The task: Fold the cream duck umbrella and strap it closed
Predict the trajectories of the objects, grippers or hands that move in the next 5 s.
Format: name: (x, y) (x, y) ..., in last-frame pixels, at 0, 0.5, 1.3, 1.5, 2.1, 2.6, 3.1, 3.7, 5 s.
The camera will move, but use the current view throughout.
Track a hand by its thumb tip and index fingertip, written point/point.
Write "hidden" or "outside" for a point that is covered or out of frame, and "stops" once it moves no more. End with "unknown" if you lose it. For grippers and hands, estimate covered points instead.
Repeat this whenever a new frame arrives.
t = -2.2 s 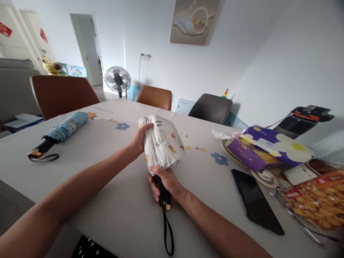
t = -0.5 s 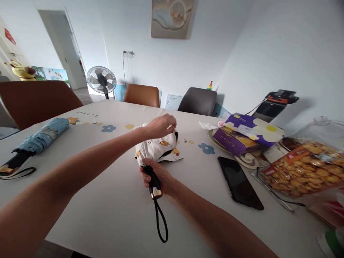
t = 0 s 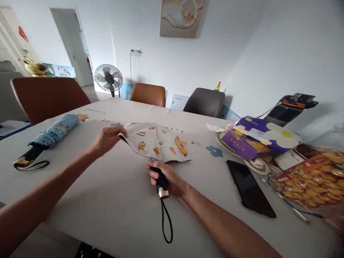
cream duck-print umbrella: (157, 149) (156, 148) (154, 150) (154, 150) (161, 150) (156, 149) (165, 149) (165, 139) (163, 144)
right hand: (150, 162)/(150, 165) (159, 149)/(157, 166) (150, 164)/(152, 173) (150, 165)/(152, 174) (150, 167)/(151, 175) (147, 166)/(142, 174) (153, 159)/(150, 168) (156, 156)/(153, 161) (165, 147)/(159, 163)

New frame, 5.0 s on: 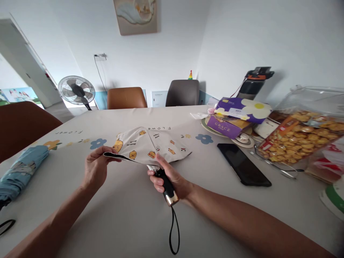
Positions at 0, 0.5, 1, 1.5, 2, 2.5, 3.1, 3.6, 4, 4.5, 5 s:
cream duck-print umbrella: (152, 150) (153, 151) (152, 151) (156, 151) (146, 156) (154, 158) (161, 161) (162, 151) (161, 156) (155, 153) (154, 154)
left hand: (112, 157)/(113, 155) (105, 164)/(111, 163) (114, 157)/(123, 158) (148, 132)/(150, 132) (126, 123)/(130, 125) (128, 125)/(127, 123) (175, 146)/(183, 143) (189, 146)/(194, 150) (148, 131)/(156, 125) (113, 148)/(115, 149) (109, 154)/(109, 160)
right hand: (156, 154)/(154, 174) (151, 161)/(156, 172) (152, 167)/(158, 173) (150, 177)/(156, 180) (144, 185)/(140, 191) (144, 180)/(147, 181) (147, 168)/(148, 175) (147, 171)/(149, 175) (147, 169)/(148, 174) (157, 153)/(154, 173) (149, 166)/(154, 174)

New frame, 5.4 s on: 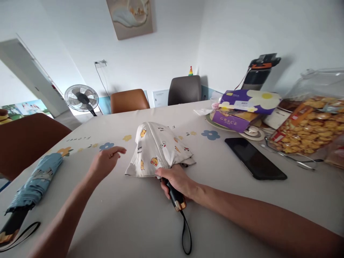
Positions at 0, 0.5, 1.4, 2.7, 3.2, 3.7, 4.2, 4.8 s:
cream duck-print umbrella: (158, 156) (158, 157) (156, 154) (168, 143) (170, 141) (170, 144) (177, 149) (168, 146)
right hand: (157, 173)/(163, 180) (156, 175)/(162, 182) (153, 178)/(152, 185) (164, 159)/(164, 162) (167, 155)/(167, 161) (165, 160)/(164, 160) (164, 159)/(165, 162) (164, 156)/(166, 163)

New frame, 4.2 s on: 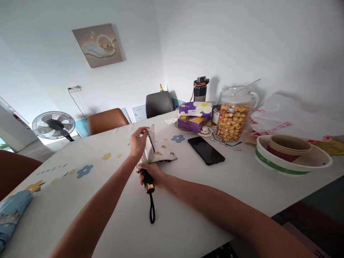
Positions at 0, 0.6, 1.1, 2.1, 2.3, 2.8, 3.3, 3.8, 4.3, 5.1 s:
cream duck-print umbrella: (147, 156) (140, 154) (138, 156) (139, 158) (139, 158) (135, 160) (139, 156) (131, 159) (127, 161) (133, 156)
left hand: (145, 131)/(149, 128) (108, 158)/(108, 156) (108, 169)/(112, 169) (133, 151)/(129, 148) (133, 150)/(136, 153) (126, 149)/(136, 149) (125, 149)/(125, 147) (141, 162)/(141, 155) (134, 158)/(136, 159) (112, 161)/(110, 161)
right hand: (137, 166)/(139, 169) (137, 163)/(139, 169) (135, 166)/(141, 173) (132, 172)/(138, 180) (133, 176)/(137, 181) (126, 179)/(127, 183) (130, 167)/(132, 171) (123, 178)/(124, 181) (121, 185)/(122, 185) (124, 169)/(126, 171)

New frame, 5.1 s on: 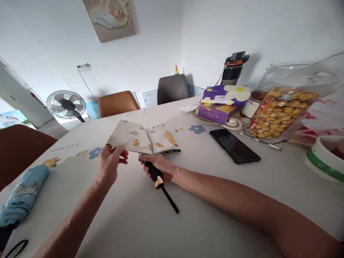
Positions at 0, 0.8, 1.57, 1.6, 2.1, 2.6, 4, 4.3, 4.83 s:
cream duck-print umbrella: (149, 145) (146, 146) (138, 148) (138, 148) (142, 146) (144, 147) (144, 147) (143, 150) (144, 150)
left hand: (126, 148)/(124, 147) (122, 159)/(123, 159) (129, 151)/(128, 140) (132, 149)/(131, 137) (118, 136)/(119, 133) (139, 133)/(139, 136) (137, 134)/(139, 137) (135, 135)/(142, 135) (135, 134)/(144, 137)
right hand: (139, 157)/(142, 160) (141, 154)/(148, 160) (138, 161)/(144, 170) (137, 161)/(143, 170) (139, 157)/(146, 166) (139, 162)/(146, 170) (139, 163)/(145, 166) (135, 164)/(139, 162) (137, 158)/(136, 162)

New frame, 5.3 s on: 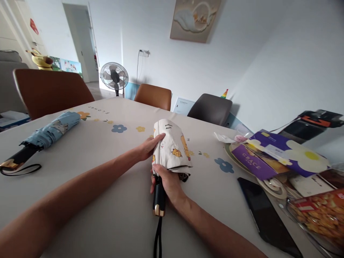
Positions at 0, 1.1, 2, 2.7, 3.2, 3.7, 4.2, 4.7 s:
cream duck-print umbrella: (167, 154) (168, 158) (159, 154) (156, 156) (165, 156) (158, 158) (158, 156) (163, 156)
left hand: (164, 133)/(165, 138) (172, 125)/(177, 130) (116, 152)/(120, 158) (142, 127)/(140, 119) (162, 143)/(159, 137) (158, 138)/(161, 138) (156, 136)/(159, 141) (157, 119)/(150, 112)
right hand: (155, 163)/(153, 170) (152, 167)/(151, 170) (157, 162)/(159, 169) (151, 171)/(153, 175) (153, 166)/(155, 175) (147, 174)/(150, 183) (149, 168)/(146, 171) (153, 165)/(155, 174)

